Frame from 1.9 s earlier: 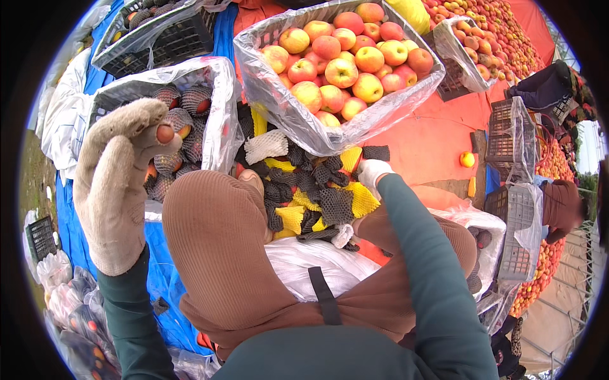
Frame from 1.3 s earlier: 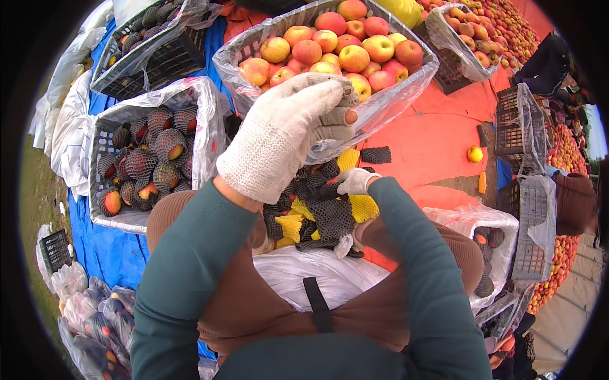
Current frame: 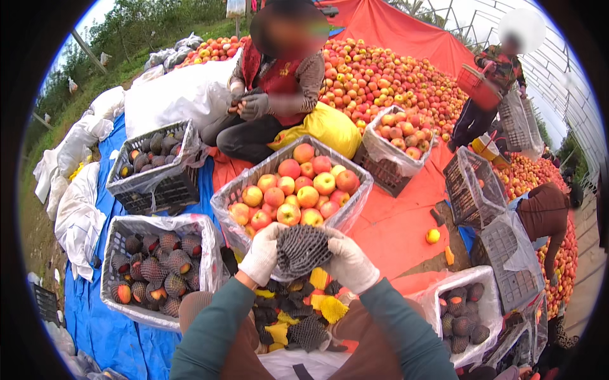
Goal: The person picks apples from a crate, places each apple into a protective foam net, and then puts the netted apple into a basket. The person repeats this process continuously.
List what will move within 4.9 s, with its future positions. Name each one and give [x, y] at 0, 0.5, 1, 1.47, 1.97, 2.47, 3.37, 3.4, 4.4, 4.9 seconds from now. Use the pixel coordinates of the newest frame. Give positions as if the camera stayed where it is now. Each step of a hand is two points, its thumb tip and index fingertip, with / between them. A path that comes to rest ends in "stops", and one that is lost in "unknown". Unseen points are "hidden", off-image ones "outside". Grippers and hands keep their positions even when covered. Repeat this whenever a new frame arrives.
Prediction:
black foam net: [304, 249] [299, 261] [295, 276] [304, 271] [331, 288] [310, 303] [276, 302] [280, 301] [334, 311] [316, 291]
left hand: [292, 238]/[296, 234] [279, 254]/[289, 250] [290, 261]/[290, 258] [290, 254]/[298, 253] [303, 299]/[329, 287] [303, 294]/[318, 287] [280, 253]/[288, 247] [280, 253]/[288, 247] [326, 316]/[341, 311] [303, 277]/[332, 274]
right hand: [329, 243]/[312, 232] [289, 262]/[282, 253] [318, 265]/[302, 265] [332, 260]/[324, 259] [333, 246]/[324, 249] [310, 286]/[297, 275] [299, 311]/[300, 299] [303, 308]/[305, 297] [311, 273]/[307, 277] [274, 235]/[275, 227]

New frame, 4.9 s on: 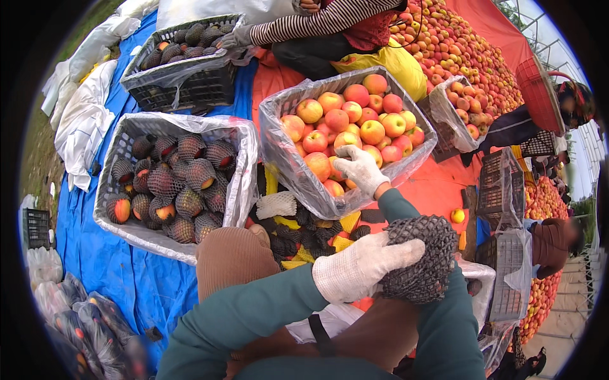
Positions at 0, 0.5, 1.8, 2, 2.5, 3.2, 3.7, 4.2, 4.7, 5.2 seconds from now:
black foam net: [421, 258] [373, 201] [396, 329] [374, 337] [285, 319] [305, 307] [135, 217] [139, 211] [138, 218] [138, 218]
red-yellow apple: [339, 168] [307, 162] [367, 357] [356, 358] [277, 307] [294, 302] [135, 216] [139, 209] [138, 217] [138, 217]
left hand: [418, 240]/[438, 242] [374, 207]/[380, 186] outside/[368, 332] outside/[369, 332] [273, 332]/[250, 268] [313, 339]/[262, 274] [128, 204]/[128, 192] [149, 209]/[130, 192] [198, 232]/[200, 210] [347, 294]/[346, 275]
right hand: [334, 163]/[335, 154] [311, 164]/[315, 151] [391, 347]/[368, 327] [404, 336]/[397, 324] [351, 346]/[354, 345] [324, 295]/[316, 264] outside outside unknown

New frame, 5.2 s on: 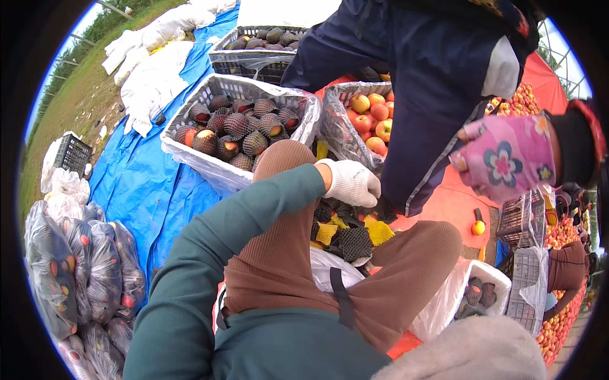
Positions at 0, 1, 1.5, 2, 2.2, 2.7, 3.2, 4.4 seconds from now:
black foam net: hidden hidden hidden [348, 219] [347, 217] [397, 157] [404, 137] [374, 154]
left hand: [372, 202]/[372, 195] [396, 119]/[399, 121] [394, 113]/[397, 116] [384, 101]/[391, 103] [387, 111]/[393, 108] [381, 110]/[384, 112] [391, 131]/[394, 135] [380, 143]/[386, 145]
right hand: [486, 367]/[476, 337] [360, 228]/[368, 229] [376, 226]/[379, 224] [353, 231]/[355, 225] [352, 225]/[353, 224] [415, 153]/[407, 149] [423, 141]/[420, 136] [383, 145]/[384, 144]

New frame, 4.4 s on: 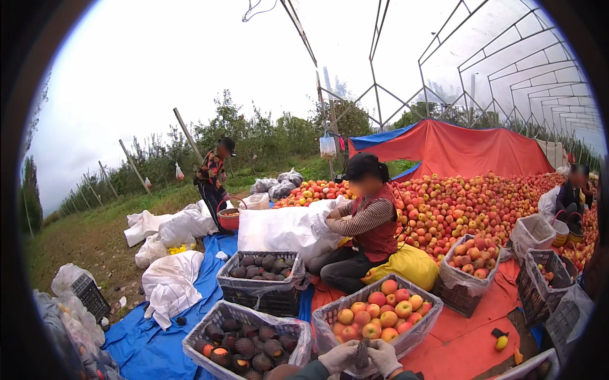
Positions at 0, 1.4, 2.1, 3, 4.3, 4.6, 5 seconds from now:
black foam net: [362, 354] [379, 348] [388, 362] [367, 362] [356, 342] [354, 366] outside
red-yellow apple: hidden hidden hidden hidden [384, 320] [361, 376] outside
left hand: [361, 347]/[368, 346] [358, 342]/[360, 340] [369, 361]/[384, 364] [356, 364]/[370, 353] [361, 330]/[369, 331] [357, 364]/[375, 364] outside
right hand: [365, 348]/[366, 345] [393, 338]/[385, 337] [397, 342]/[387, 343] [340, 355]/[335, 355] [391, 327]/[393, 309] [378, 373]/[378, 353] outside

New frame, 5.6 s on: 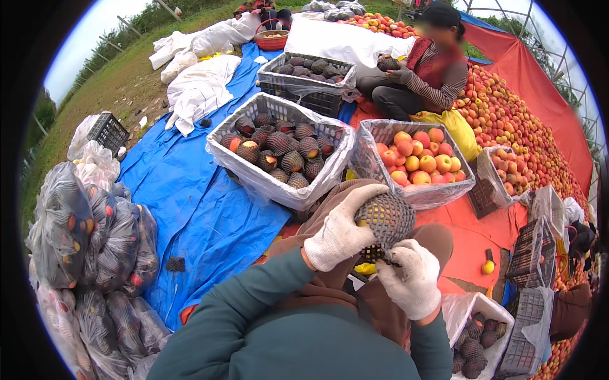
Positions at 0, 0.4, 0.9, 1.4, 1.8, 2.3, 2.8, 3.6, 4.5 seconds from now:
black foam net: [386, 223] [286, 146] [271, 169] [275, 163] stops
red-yellow apple: [383, 220] [284, 148] [271, 169] [275, 163] stops
black foam net: hidden [399, 248] [399, 248] [399, 248] [413, 249] [426, 204] [412, 209] [431, 173] [410, 155]
left hand: [379, 225]/[382, 190] [281, 144]/[280, 131] [273, 177]/[274, 156] [268, 168]/[266, 152] [271, 160]/[265, 148] [416, 188]/[421, 186] [397, 196]/[409, 186] [424, 170]/[436, 180] [429, 182]/[421, 167]
right hand: [387, 264]/[395, 259] [468, 225]/[468, 221] [435, 243]/[435, 245] [415, 244]/[417, 239] [406, 243]/[405, 247] [444, 187]/[430, 186] [426, 206]/[421, 196] [421, 167]/[416, 166] [437, 169]/[423, 170]

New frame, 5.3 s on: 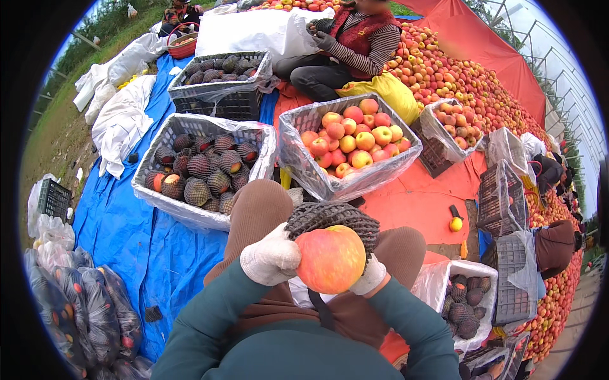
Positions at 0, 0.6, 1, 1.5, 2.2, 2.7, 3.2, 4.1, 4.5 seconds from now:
black foam net: [333, 218] [256, 155] [164, 141] [173, 148] hidden hidden hidden hidden hidden
red-yellow apple: [329, 258] [248, 155] [166, 143] [174, 149] hidden hidden hidden hidden hidden
black foam net: hidden hidden hidden hidden [288, 233] [337, 184] [370, 174] [378, 192] [366, 160]
left hand: [301, 259]/[335, 215] [242, 148]/[244, 134] [170, 138]/[161, 133] [172, 151]/[170, 136] [255, 140]/[268, 132] [328, 183]/[329, 169] [364, 163]/[369, 153] [369, 193]/[385, 183] [362, 166]/[378, 160]
right hand: [338, 247]/[322, 229] [287, 231]/[294, 223] [357, 220]/[359, 219] [357, 236]/[359, 237] [293, 235]/[296, 232] [352, 185]/[343, 170] [375, 168]/[370, 159] [360, 179]/[350, 175] [343, 140]/[342, 137]

